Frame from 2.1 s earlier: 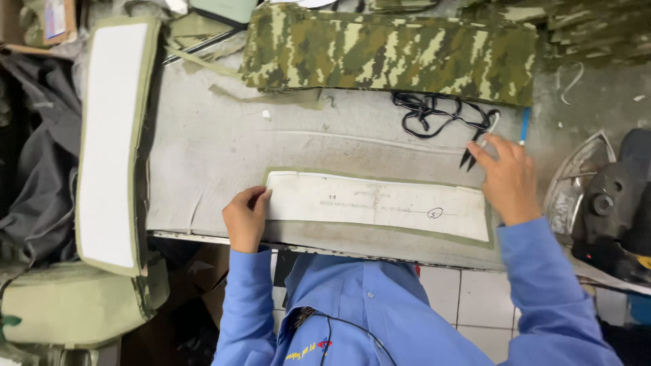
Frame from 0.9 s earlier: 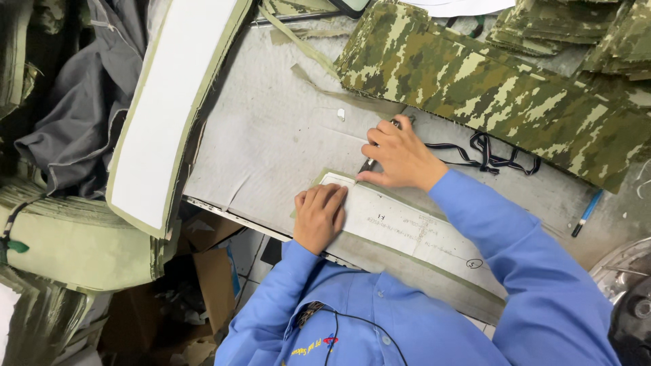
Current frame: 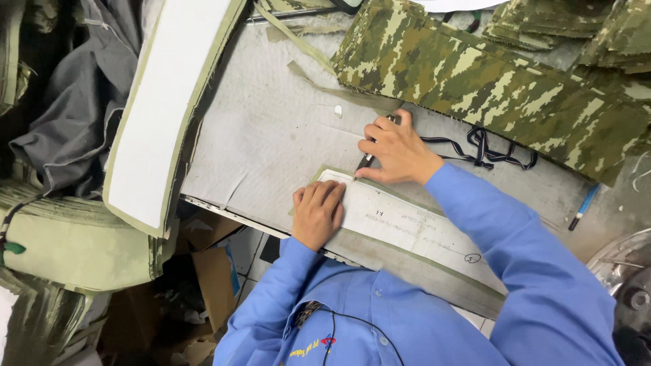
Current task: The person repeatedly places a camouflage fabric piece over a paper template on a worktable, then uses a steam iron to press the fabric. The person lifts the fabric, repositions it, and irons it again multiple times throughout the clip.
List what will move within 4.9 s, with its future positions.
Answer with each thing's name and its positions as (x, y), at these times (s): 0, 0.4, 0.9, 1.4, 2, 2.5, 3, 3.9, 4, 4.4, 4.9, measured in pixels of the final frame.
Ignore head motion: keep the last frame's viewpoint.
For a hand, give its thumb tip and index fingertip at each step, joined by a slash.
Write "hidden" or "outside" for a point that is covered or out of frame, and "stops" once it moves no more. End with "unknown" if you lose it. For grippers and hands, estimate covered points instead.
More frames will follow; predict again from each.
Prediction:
black thread snips with cord: (367, 159) (368, 158) (410, 171) (519, 221) (512, 219) (544, 194) stops
steam iron: (625, 285) (625, 285) (625, 285) (625, 285) (625, 285) (625, 285) (557, 302) (469, 238) (450, 229) (441, 222) (399, 204)
white paper template: (412, 227) (413, 227) (424, 235) (436, 237) (441, 233) (449, 236) (429, 231) (415, 228) (401, 224) (373, 211) (349, 213)
camouflage fabric piece with white backing: (405, 252) (406, 252) (413, 253) (408, 254) (402, 199) (408, 202) (402, 197) (388, 242) (377, 240) (361, 235) (347, 230)
left hand: (340, 204)/(345, 191) (341, 204)/(347, 193) (345, 204)/(349, 193) (439, 231)/(448, 217) (499, 237)/(494, 238) (493, 249)/(505, 246) (486, 247)/(495, 243) (398, 215)/(405, 211) (383, 210)/(391, 205) (366, 190)/(361, 185) (349, 197)/(344, 182)
right hand: (357, 179)/(370, 156) (358, 179)/(371, 158) (406, 196)/(410, 172) (517, 239)/(533, 221) (510, 243)/(522, 220) outside (606, 314)/(620, 316) (483, 257)/(482, 222) (464, 247)/(461, 211) (443, 239)/(439, 203) (393, 222)/(384, 185)

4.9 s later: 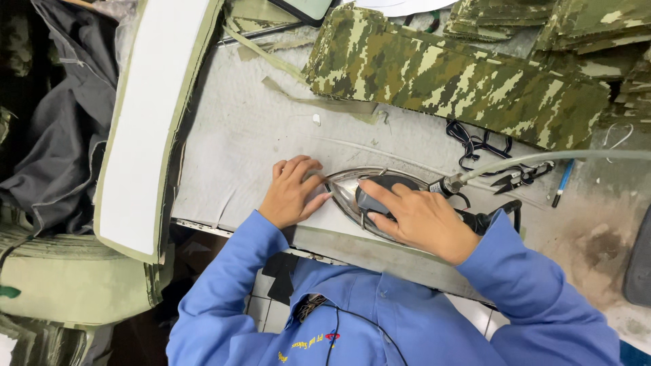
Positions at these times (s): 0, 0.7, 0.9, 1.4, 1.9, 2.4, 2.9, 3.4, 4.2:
steam iron: (384, 203) (593, 269) (630, 278) stops
white paper template: (334, 218) (417, 230) (414, 230) (416, 232) (447, 161) (459, 155) stops
camouflage fabric piece with white backing: (338, 234) (407, 249) (402, 252) (395, 251) (407, 230) (429, 191) (466, 90) (452, 82) (452, 82)
camouflage fabric piece with white backing: (148, 122) (148, 122) (148, 122) (148, 122) (148, 122) (148, 122) (148, 122) (152, 119) (164, 117)
left hand: (333, 202)/(327, 188) (317, 208)/(312, 194) (318, 208)/(310, 199) (309, 208)/(305, 201) (312, 207)/(284, 186) (382, 224)/(385, 199) (410, 53)/(393, 49) (208, 76)/(170, 76) (197, 166)/(159, 150)
right hand: (376, 221)/(364, 187) (631, 264)/outside outside (484, 249)/(507, 239) (529, 183)/(560, 179) (433, 241)/(440, 236) (573, 137)/(604, 124) (526, 199)/(551, 188) (492, 229)/(501, 222)

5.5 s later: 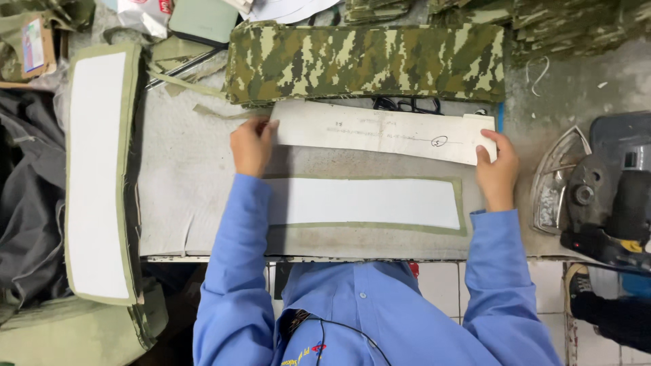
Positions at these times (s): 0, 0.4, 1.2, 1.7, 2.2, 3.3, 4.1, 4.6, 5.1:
black thread snips with cord: hidden (459, 132) (459, 132) (447, 128) (290, 156) (370, 164) (429, 160) (440, 123) (440, 123)
steam iron: (590, 195) (590, 195) (590, 195) (590, 195) (590, 195) (590, 195) (590, 195) (590, 195) (550, 199)
white paper template: (384, 130) (351, 199) (355, 199) (343, 204) (311, 199) (314, 199) (344, 195) (354, 188) (352, 191)
camouflage fabric piece with white backing: (351, 202) (351, 202) (365, 218) (324, 227) (245, 219) (255, 219) (341, 204) (356, 193) (368, 156)
left hand: (274, 133)/(268, 128) (241, 208)/(235, 205) (243, 208)/(235, 203) (245, 207)/(244, 204) (248, 209)/(247, 197) (290, 202)/(275, 194) (417, 183)/(415, 184) (420, 188)/(423, 184) (417, 191)/(421, 185)
right hand: (482, 156)/(487, 141) (452, 217)/(453, 206) (461, 204)/(457, 195) (454, 137)/(448, 131) (286, 170)/(298, 153) (368, 184)/(372, 161) (428, 177)/(433, 155) (477, 156)/(472, 122) (573, 186)/(592, 159)

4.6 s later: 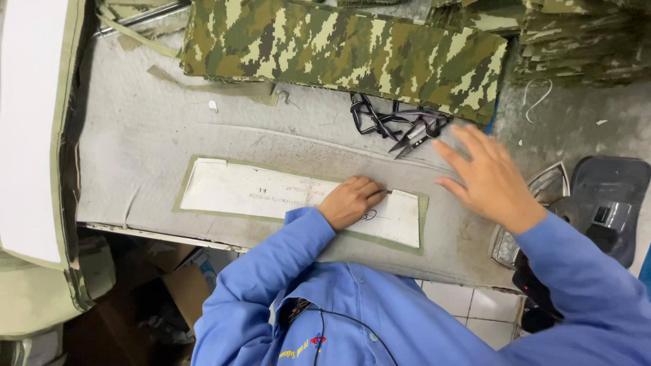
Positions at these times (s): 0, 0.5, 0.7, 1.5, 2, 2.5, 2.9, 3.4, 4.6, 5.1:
steam iron: (539, 234) (511, 237) (435, 233) (324, 201) (288, 188) (250, 185) (306, 212) (582, 222) (584, 229) (584, 229)
white paper template: (303, 196) (303, 197) (298, 196) (284, 198) (254, 194) (230, 201) (256, 196) (317, 200) (339, 164) (335, 137)
camouflage fabric piece with white backing: (280, 219) (307, 174) (301, 174) (282, 222) (256, 219) (239, 221) (255, 219) (314, 224) (306, 209) (308, 209)
left hand: (380, 203)/(384, 199) (377, 205)/(383, 199) (374, 206)/(380, 199) (258, 191)/(268, 186) (229, 172)/(224, 170) (207, 187)/(204, 170) (222, 196)/(221, 177) (201, 190)/(204, 189) (171, 161)/(164, 143) (195, 205)/(180, 171)
right hand: (440, 184)/(442, 147) (528, 236)/(555, 211) (440, 239)/(450, 205) (317, 211)/(308, 178) (278, 201)/(269, 169) (231, 199)/(220, 167) (297, 229)/(289, 196) (610, 200)/(610, 204) (450, 194)/(469, 194) (272, 231)/(251, 194)

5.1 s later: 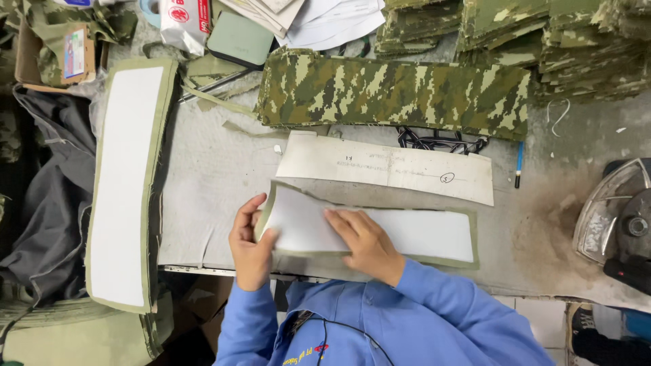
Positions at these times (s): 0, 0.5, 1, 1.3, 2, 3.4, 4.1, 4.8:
white paper template: (389, 167) (389, 167) (389, 167) (389, 167) (389, 167) (387, 186) (379, 228) (377, 230)
camouflage fabric piece with white backing: (368, 230) (425, 158) (399, 93) (384, 92) stops
camouflage fabric piece with white backing: (124, 185) (124, 185) (124, 185) (115, 182) (227, 197) (401, 244) (401, 244) (400, 254)
left hand: (279, 232)/(261, 204) (336, 155)/(331, 148) (330, 61)/(311, 48) (148, 156)/(112, 171) (258, 218)/(228, 189) (273, 180)/(267, 178) (270, 228)/(265, 225) (268, 227)/(263, 225)
right hand: (341, 252)/(325, 218) (532, 163)/(598, 154) (493, 113)/(504, 98) (442, 208)/(445, 200) (440, 204)/(450, 197) (503, 212)/(508, 200) (479, 252)/(479, 241) (477, 231)/(473, 227)

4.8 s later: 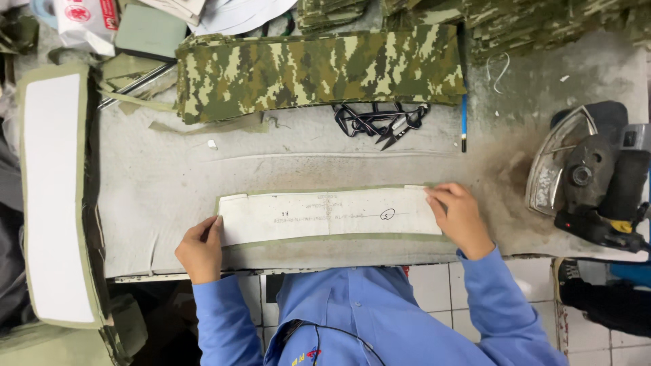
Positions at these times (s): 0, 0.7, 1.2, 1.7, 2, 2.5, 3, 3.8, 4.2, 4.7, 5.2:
black thread snips with cord: (400, 127) (329, 160) (235, 179) (238, 179) (240, 179) (325, 176) (401, 170) (421, 143) stops
steam iron: (586, 177) (586, 177) (586, 177) (586, 177) (586, 177) (586, 177) (586, 177) (586, 177) (579, 178) (485, 217) (400, 209)
white paper template: (329, 213) (315, 216) (304, 220) (299, 219) (298, 219) (313, 217) (317, 211) (318, 208) (319, 210) (317, 210) (324, 214)
camouflage fabric piece with white backing: (330, 238) (255, 257) (221, 258) (211, 254) (208, 253) (251, 253) (296, 229) (323, 178) (328, 182) (318, 191) (310, 231)
left hand: (219, 226)/(214, 224) (219, 221)/(221, 217) (238, 224)/(240, 213) (235, 224)/(240, 211) (234, 224)/(239, 210) (261, 217)/(244, 211) (385, 192)/(385, 193) (391, 200)/(390, 197) (388, 199)/(393, 193) (382, 201)/(388, 197) (329, 206)/(335, 202)
right hand: (430, 201)/(426, 198) (345, 163)/(335, 159) (235, 197)/(244, 171) (238, 197)/(242, 172) (238, 196)/(243, 173) (324, 196)/(327, 170) (397, 187)/(404, 165) (431, 168)/(425, 132) (614, 139)/(642, 121) (500, 207)/(512, 173) (391, 218)/(383, 184)

